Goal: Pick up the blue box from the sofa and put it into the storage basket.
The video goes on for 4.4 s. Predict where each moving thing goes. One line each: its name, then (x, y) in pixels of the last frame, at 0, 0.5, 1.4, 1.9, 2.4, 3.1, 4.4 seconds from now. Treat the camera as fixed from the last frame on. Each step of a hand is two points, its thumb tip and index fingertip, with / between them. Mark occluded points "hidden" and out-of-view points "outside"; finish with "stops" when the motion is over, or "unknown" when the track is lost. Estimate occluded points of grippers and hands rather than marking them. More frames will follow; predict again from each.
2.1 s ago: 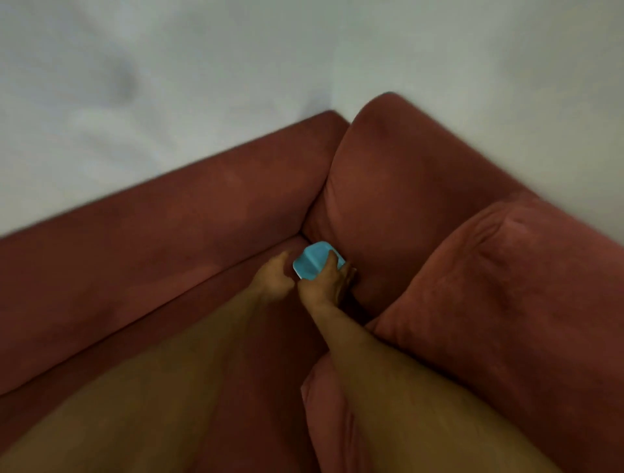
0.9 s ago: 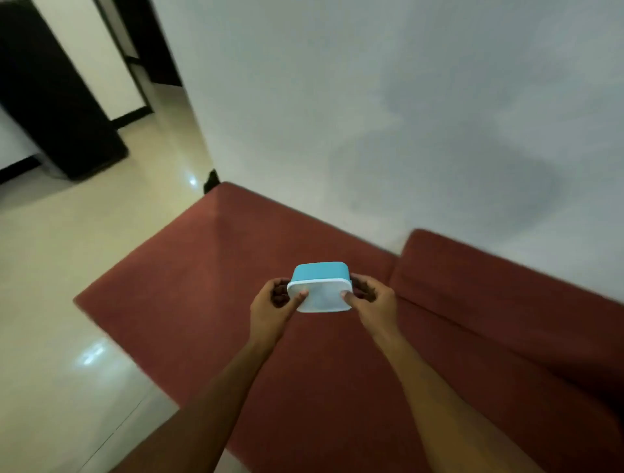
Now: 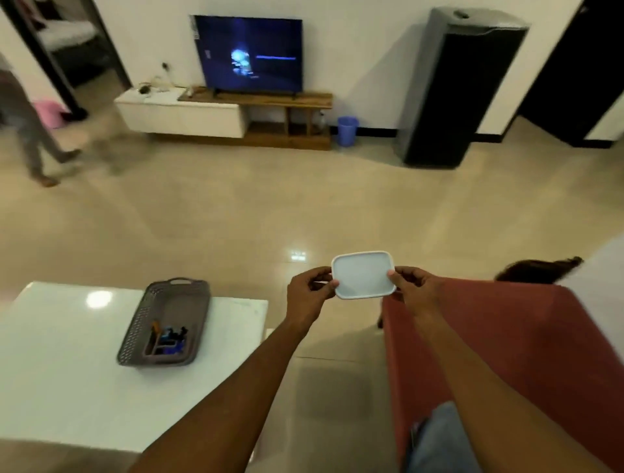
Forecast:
blue box with white lid: (363, 275) (266, 239) (188, 240) (135, 272) (143, 313) (143, 343) (144, 256)
left hand: (336, 285)/(331, 272) (248, 254)/(241, 247) (180, 264)/(171, 264) (125, 303)/(122, 308) (158, 311)/(154, 329) (131, 362)/(147, 355) (115, 264)/(109, 273)
right hand: (391, 275)/(393, 272) (285, 236)/(285, 234) (203, 232)/(204, 232) (151, 262)/(151, 263) (152, 300)/(152, 300) (150, 327)/(153, 327) (122, 230)/(108, 230)

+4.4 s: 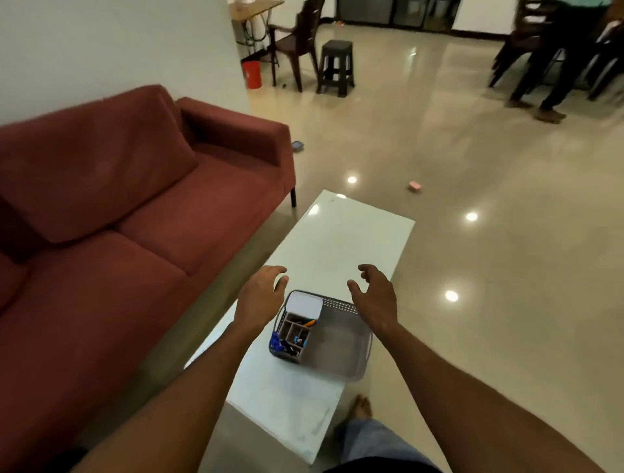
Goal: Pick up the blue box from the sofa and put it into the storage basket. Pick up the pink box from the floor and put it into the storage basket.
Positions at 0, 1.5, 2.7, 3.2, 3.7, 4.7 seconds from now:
small pink box: (414, 185) (414, 185) (414, 185) (414, 185) (414, 186) (410, 90)
left hand: (284, 278)/(284, 273) (486, 154)/(478, 148) (432, 106)/(430, 106) (409, 168)/(409, 170) (411, 181)/(409, 182) (415, 91)/(408, 91)
right hand: (350, 282)/(358, 269) (527, 161)/(531, 154) (454, 115)/(454, 116) (425, 171)/(427, 172) (417, 187)/(417, 189) (416, 86)/(413, 87)

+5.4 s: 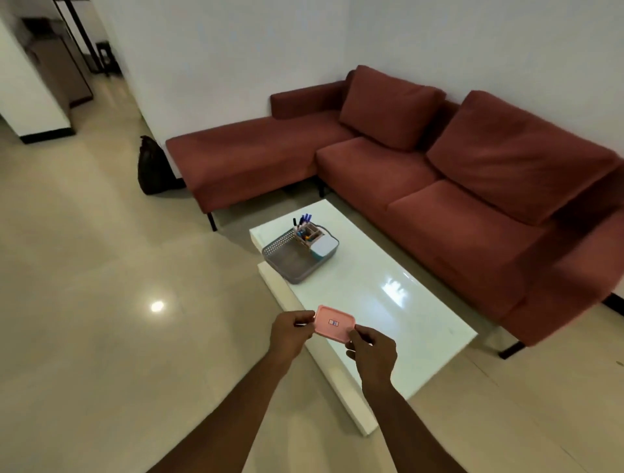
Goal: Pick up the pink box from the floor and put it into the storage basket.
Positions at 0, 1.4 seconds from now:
small pink box: (334, 324) (286, 227)
left hand: (311, 330)/(313, 317) (272, 219)/(282, 222)
right hand: (353, 334)/(353, 329) (290, 232)/(292, 231)

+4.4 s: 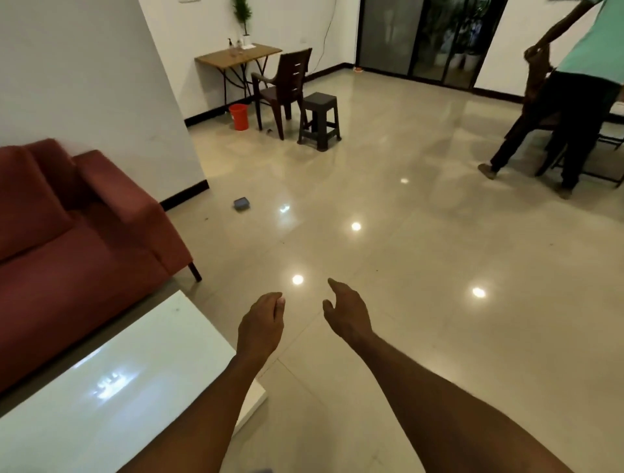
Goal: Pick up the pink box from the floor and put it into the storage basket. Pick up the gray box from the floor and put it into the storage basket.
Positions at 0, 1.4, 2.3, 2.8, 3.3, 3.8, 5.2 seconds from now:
square gray box: (241, 204) (241, 204) (241, 204) (241, 203) (232, 194) (198, 140) (211, 148)
left hand: (280, 300)/(280, 296) (222, 137)/(218, 141) (212, 169)/(215, 173) (235, 202)/(232, 207) (224, 194)/(224, 194) (190, 138)/(187, 140) (226, 143)/(222, 145)
right hand: (327, 302)/(331, 280) (255, 142)/(257, 138) (229, 174)/(232, 175) (242, 200)/(245, 200) (236, 187)/(239, 189) (202, 129)/(204, 132) (209, 141)/(211, 141)

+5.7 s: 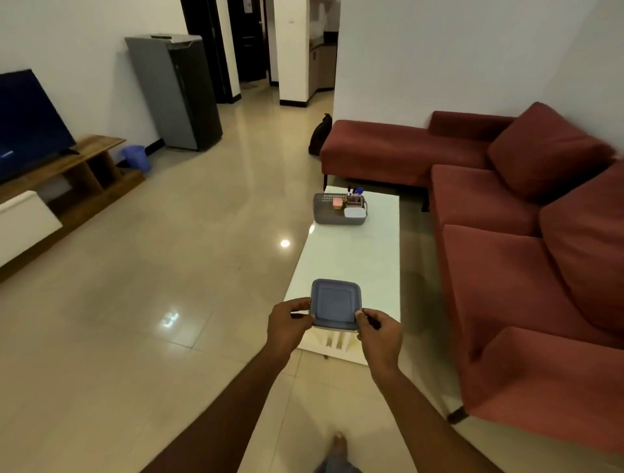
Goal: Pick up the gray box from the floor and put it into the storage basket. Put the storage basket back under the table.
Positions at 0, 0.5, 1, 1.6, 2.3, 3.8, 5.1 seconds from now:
square gray box: (335, 304) (276, 220) (263, 188) (285, 171) (327, 178) (333, 282) (333, 282)
gray perforated storage basket: (340, 209) (340, 209) (340, 209) (340, 209) (340, 209) (316, 202) (310, 225)
left hand: (313, 321)/(312, 301) (262, 232)/(259, 224) (249, 196)/(252, 189) (271, 172)/(279, 168) (320, 176)/(325, 177) (303, 190)/(309, 191) (301, 214)/(306, 214)
right hand: (358, 314)/(361, 312) (293, 231)/(294, 232) (275, 199)/(276, 201) (290, 184)/(290, 184) (325, 186)/(326, 188) (295, 211)/(294, 206) (294, 232)/(296, 233)

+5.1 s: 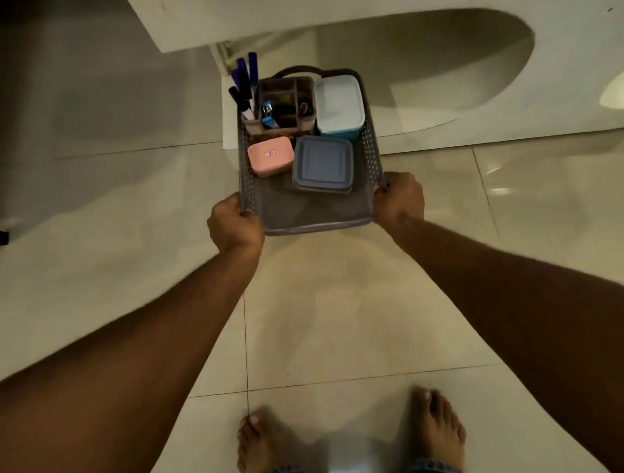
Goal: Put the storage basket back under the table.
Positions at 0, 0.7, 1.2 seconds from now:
gray perforated storage basket: (308, 156) (306, 99) (307, 85)
left hand: (247, 213)/(246, 195) (294, 169)/(250, 147) (286, 136)/(265, 137)
right hand: (381, 192)/(372, 193) (353, 164)/(363, 150) (338, 150)/(341, 140)

